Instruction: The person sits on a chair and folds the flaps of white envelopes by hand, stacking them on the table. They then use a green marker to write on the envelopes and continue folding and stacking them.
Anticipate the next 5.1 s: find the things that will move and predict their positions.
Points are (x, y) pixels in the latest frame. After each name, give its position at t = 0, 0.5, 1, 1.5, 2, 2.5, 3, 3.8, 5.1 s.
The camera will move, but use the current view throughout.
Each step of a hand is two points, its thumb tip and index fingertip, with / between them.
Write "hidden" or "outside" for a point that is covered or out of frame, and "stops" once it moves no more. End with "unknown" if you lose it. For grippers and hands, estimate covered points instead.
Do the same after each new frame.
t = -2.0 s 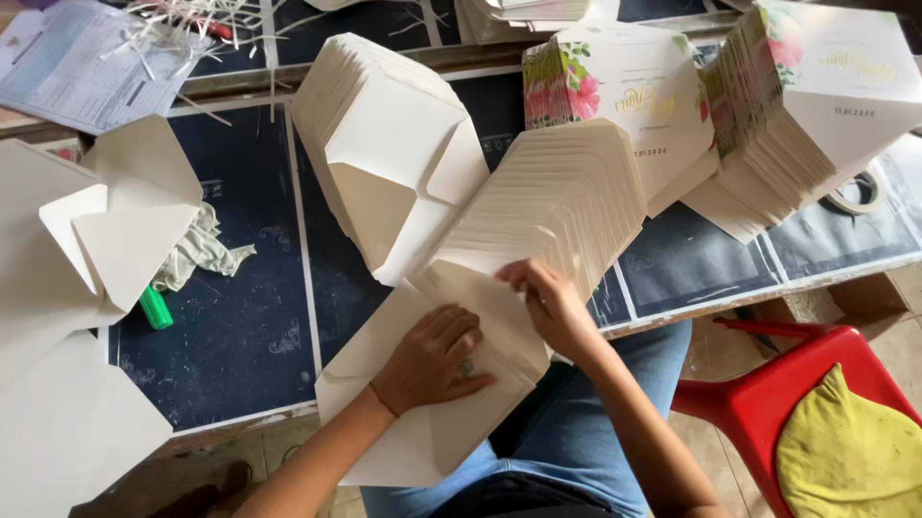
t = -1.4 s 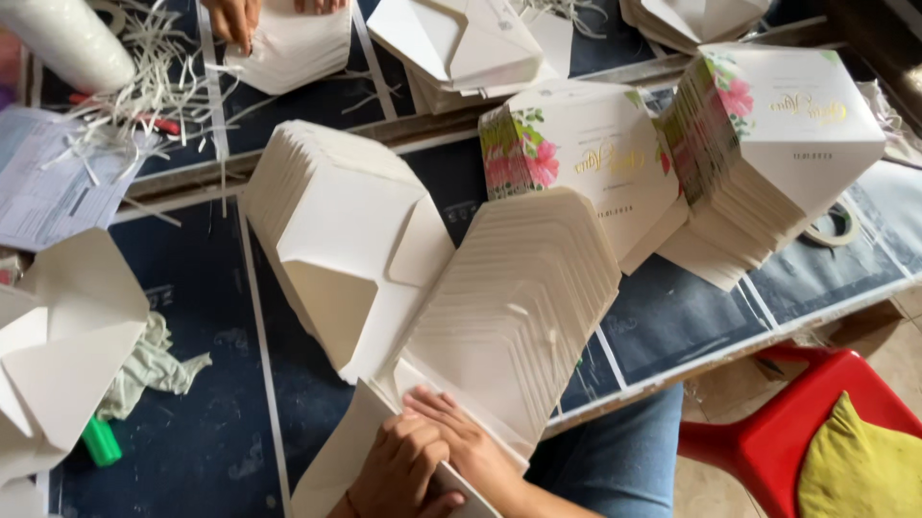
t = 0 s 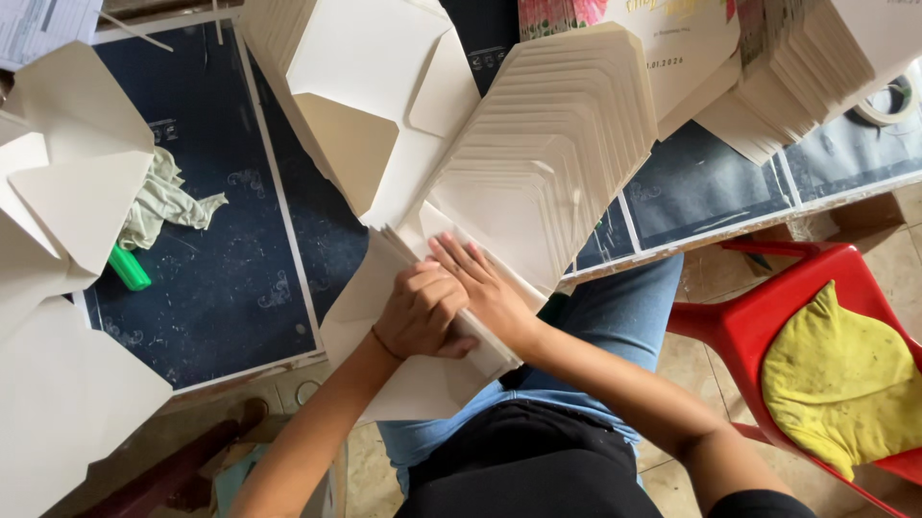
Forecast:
stack of white envelopes: (475, 252) (480, 244) (492, 239) (489, 241) (487, 242) (477, 255) (494, 232) stops
left hand: (482, 356)/(467, 303) (509, 312)/(498, 275) (509, 325)/(492, 274) (513, 309)/(498, 271) (515, 315)/(504, 272) (510, 338)/(492, 285) (529, 295)/(516, 255) (533, 300)/(518, 257) (520, 319)/(503, 263)
right hand: (456, 305)/(429, 276) (536, 207)/(522, 215) (526, 230)/(529, 219) (637, 184)/(647, 191) (567, 190)/(547, 190) (466, 281)/(440, 243) (549, 194)/(515, 160) (523, 202)/(511, 198) (489, 238)/(468, 208)

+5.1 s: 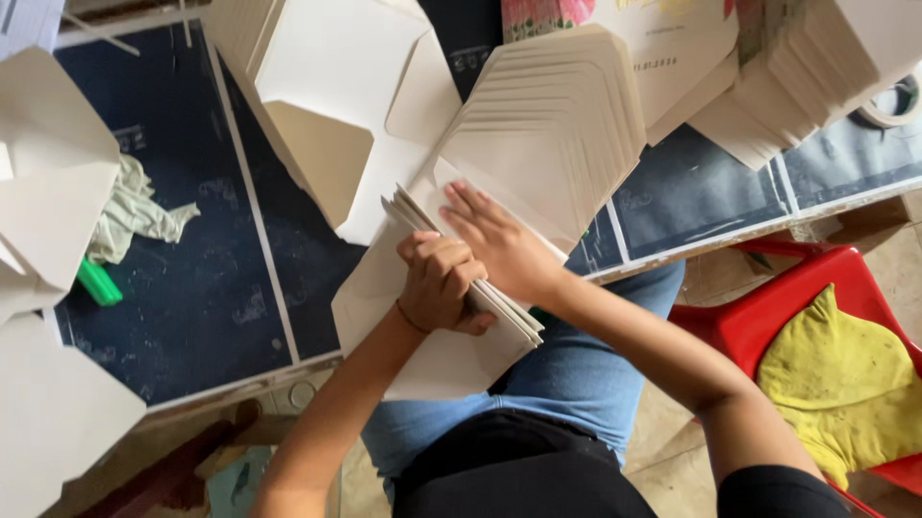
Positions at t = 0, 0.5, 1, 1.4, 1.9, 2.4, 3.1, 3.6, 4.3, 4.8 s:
stack of white envelopes: (473, 248) (475, 240) (481, 236) (481, 233) (482, 234) (483, 234) (479, 243) (484, 227) (485, 225) (485, 242)
left hand: (497, 338)/(481, 278) (529, 282)/(527, 244) (529, 271)/(518, 236) (531, 271)/(517, 238) (533, 283)/(516, 245) (542, 261)/(539, 216) (545, 250)/(535, 222) (547, 247)/(535, 218) (549, 252)/(543, 217) (523, 299)/(513, 247)
right hand: (466, 253)/(444, 222) (564, 148)/(546, 163) (537, 188)/(548, 162) (485, 241)/(493, 201) (527, 174)/(533, 156) (536, 174)/(562, 144) (546, 201)/(574, 189) (532, 204)/(531, 150) (590, 135)/(576, 135) (521, 212)/(482, 171)

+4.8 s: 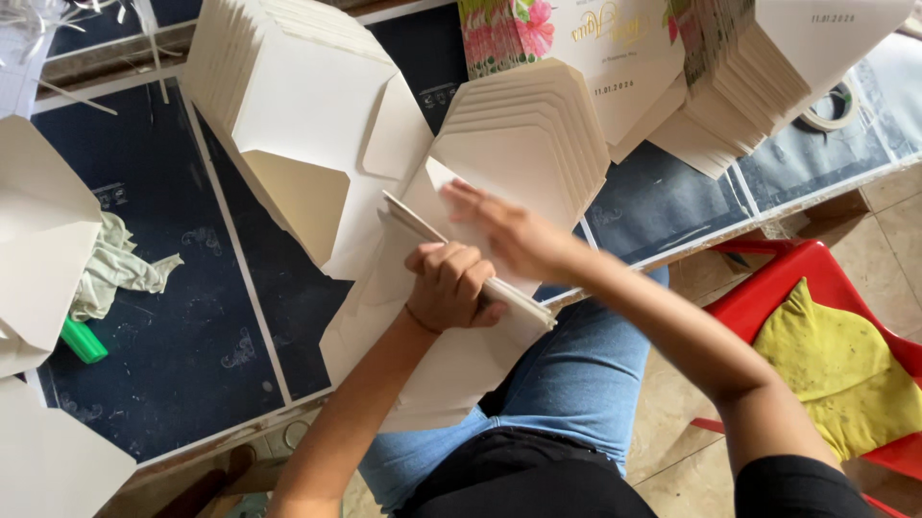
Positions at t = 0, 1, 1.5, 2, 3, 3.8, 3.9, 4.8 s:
left hand: (503, 325)/(488, 275) (517, 276)/(504, 243) (499, 309)/(487, 265) (517, 253)/(512, 234) (504, 229)/(489, 237) (497, 234)/(495, 236) (516, 245)/(508, 232) (498, 287)/(495, 254)
right hand: (492, 242)/(451, 207) (535, 134)/(523, 153) (480, 207)/(448, 183) (529, 171)/(528, 162) (495, 207)/(498, 207) (497, 202)/(476, 178) (495, 193)/(462, 180) (456, 261)/(426, 214)

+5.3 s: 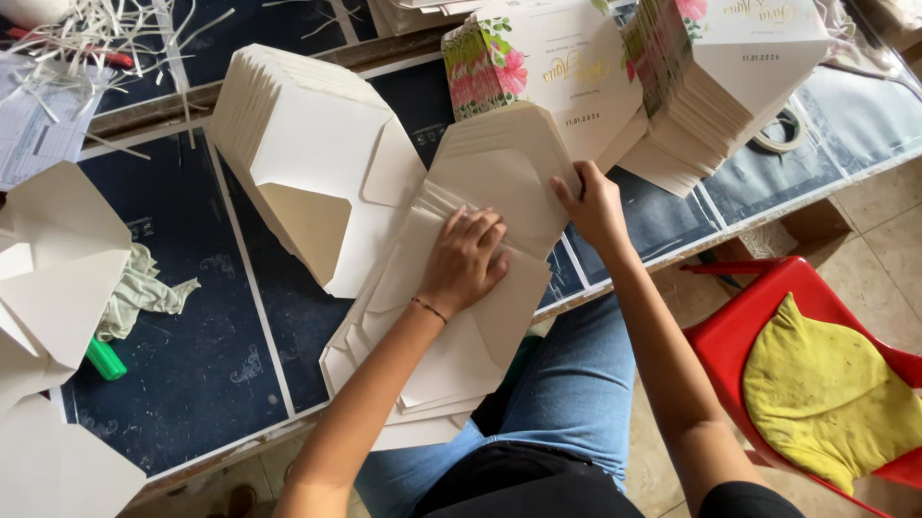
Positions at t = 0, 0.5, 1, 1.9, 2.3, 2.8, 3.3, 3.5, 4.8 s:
stack of white envelopes: (458, 285) (441, 318) (435, 321) (434, 327) (442, 321) stops
left hand: (515, 261)/(508, 233) (508, 298)/(500, 278) (501, 292)/(497, 277) (506, 288)/(500, 273) (507, 293)/(504, 271) (504, 286)/(501, 270) (518, 267)/(516, 252) (523, 261)/(519, 243) (534, 256)/(529, 240)
right hand: (549, 185)/(569, 173) (552, 218)/(569, 177) (498, 234)/(467, 219) (499, 227)/(479, 219) (493, 250)/(485, 233) (483, 239)/(459, 225) (566, 190)/(551, 177) (532, 199)/(522, 198) (525, 233)/(536, 216)

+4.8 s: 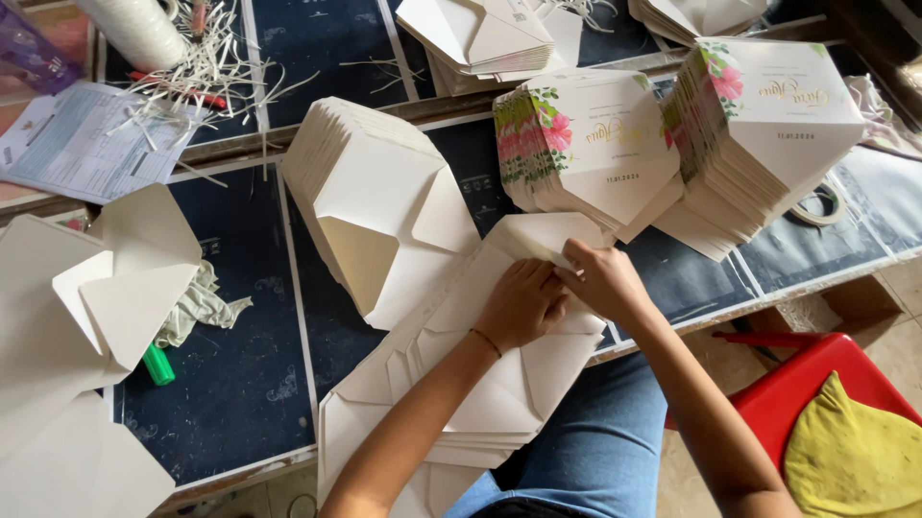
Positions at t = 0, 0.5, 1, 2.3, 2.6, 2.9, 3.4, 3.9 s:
stack of white envelopes: (475, 360) (470, 368) (471, 366) (468, 381) (469, 376) (475, 371) stops
left hand: (568, 307)/(564, 291) (549, 325)/(544, 307) (545, 318)/(547, 309) (567, 289)/(557, 281) (554, 296)/(548, 293) (558, 296)/(546, 299) (551, 300)/(541, 301) (555, 295)/(543, 290)
right hand: (559, 283)/(572, 269) (522, 297)/(509, 265) (563, 274)/(563, 251) (554, 270)/(547, 272) (545, 275)/(550, 267) (572, 246)/(574, 250) (575, 248)/(588, 247) (565, 271)/(538, 250)

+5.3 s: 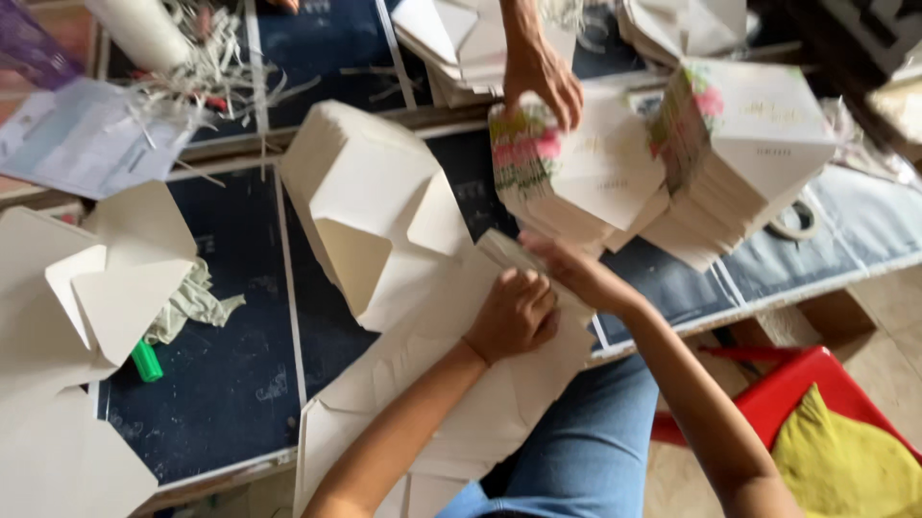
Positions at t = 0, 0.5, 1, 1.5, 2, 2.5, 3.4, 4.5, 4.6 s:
stack of white envelopes: (461, 386) (453, 374) (468, 384) (497, 351) (465, 269) (425, 344) (441, 324) (442, 301) (438, 301)
left hand: (564, 320)/(553, 307) (557, 321)/(552, 311) (456, 267)/(483, 269) (321, 321)/(324, 279) (422, 356)/(401, 333) (386, 401)/(333, 310) (427, 367)/(367, 295) (422, 348)/(359, 318) (421, 349)/(359, 320)
right hand: (549, 269)/(527, 251) (525, 269)/(521, 238) (506, 376)/(501, 310) (562, 328)/(566, 321) (547, 335)/(547, 306) (491, 382)/(509, 278) (488, 339)/(502, 296) (502, 326)/(540, 244) (472, 329)/(511, 238)

